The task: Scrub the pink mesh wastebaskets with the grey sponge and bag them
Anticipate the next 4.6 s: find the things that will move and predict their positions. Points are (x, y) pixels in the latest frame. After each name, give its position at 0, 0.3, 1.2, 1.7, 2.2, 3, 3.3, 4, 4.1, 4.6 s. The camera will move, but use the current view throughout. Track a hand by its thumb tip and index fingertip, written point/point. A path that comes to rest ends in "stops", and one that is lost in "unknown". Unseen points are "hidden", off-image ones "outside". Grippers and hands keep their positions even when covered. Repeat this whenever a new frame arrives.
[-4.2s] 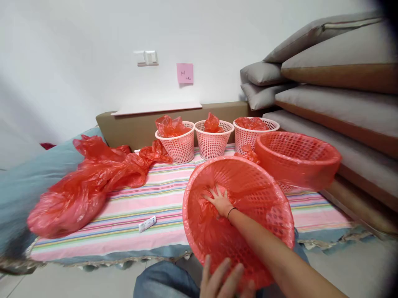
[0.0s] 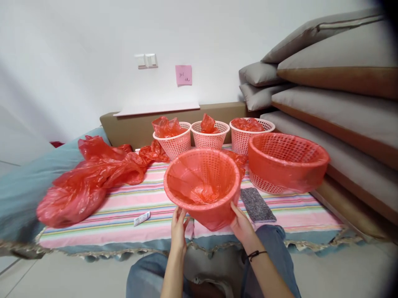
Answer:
pink mesh wastebasket lined with red bag: (203, 186) (203, 186) (201, 186) (207, 194) (205, 195) (215, 195) (221, 213) (194, 215) (194, 212) (211, 208)
left hand: (185, 207)/(182, 203) (186, 207)/(184, 203) (199, 213)/(203, 206) (202, 233)/(211, 226) (187, 226)/(196, 225) (196, 237)/(195, 233) (213, 258)/(211, 250) (179, 250)/(173, 233) (177, 240)/(173, 227) (167, 245)/(165, 238)
right hand: (228, 202)/(227, 201) (230, 208)/(232, 209) (225, 205)/(216, 203) (234, 223)/(225, 224) (253, 213)/(252, 207) (233, 222)/(233, 216) (239, 261)/(236, 250) (250, 265)/(245, 252) (241, 254)/(238, 240) (234, 246)/(234, 236)

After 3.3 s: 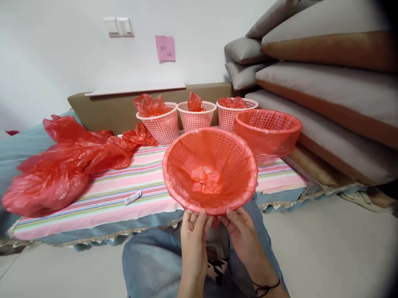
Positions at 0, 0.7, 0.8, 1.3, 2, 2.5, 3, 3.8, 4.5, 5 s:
pink mesh wastebasket lined with red bag: (210, 172) (184, 177) (184, 174) (200, 171) (189, 173) (191, 173) (192, 173) (202, 172) (210, 167) (191, 169)
left hand: (203, 207)/(201, 205) (172, 205)/(165, 196) (169, 198)/(164, 191) (160, 202)/(157, 201) (181, 207)/(178, 199) (179, 207)/(175, 197) (182, 209)/(179, 200) (183, 208)/(181, 204) (180, 208)/(179, 202) (180, 206)/(178, 199)
right hand: (226, 206)/(224, 201) (235, 207)/(231, 200) (228, 199)/(225, 192) (222, 196)/(222, 190) (225, 198)/(226, 199) (220, 198)/(215, 194) (218, 198)/(219, 194) (223, 202)/(224, 191) (219, 203)/(222, 196) (227, 201)/(223, 200)

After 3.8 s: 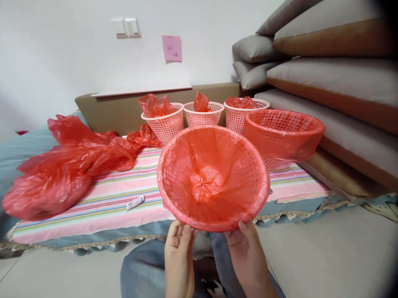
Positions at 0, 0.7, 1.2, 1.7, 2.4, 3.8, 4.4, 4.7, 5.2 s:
pink mesh wastebasket lined with red bag: (213, 178) (221, 173) (199, 174) (204, 175) (209, 175) (203, 179) (202, 181) stops
left hand: (190, 221)/(187, 216) (188, 222)/(185, 212) (187, 219)/(184, 209) (193, 220)/(188, 205) (211, 228)/(202, 214) (193, 219)/(180, 212) (192, 222)/(177, 213) stops
right hand: (238, 216)/(238, 202) (233, 217)/(236, 207) (243, 214)/(237, 212) (245, 213)/(242, 210) (236, 215)/(234, 206) (219, 226)/(219, 218) (243, 211)/(241, 210) stops

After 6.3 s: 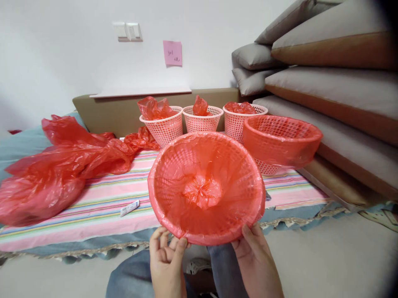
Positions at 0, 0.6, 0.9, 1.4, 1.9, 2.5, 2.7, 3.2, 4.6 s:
left hand: (183, 233)/(166, 230) (213, 240)/(213, 238) (199, 233)/(201, 234) (198, 233)/(201, 238) (201, 234)/(202, 242) (199, 234)/(200, 245) (201, 234)/(202, 245) (193, 231)/(187, 229) (218, 242)/(215, 232)
right hand: (244, 220)/(243, 206) (234, 230)/(233, 218) (238, 229)/(229, 226) (257, 227)/(255, 222) (245, 224)/(245, 217) (239, 222)/(239, 214) (244, 222)/(244, 214) (240, 226)/(239, 213) (261, 210)/(258, 201)

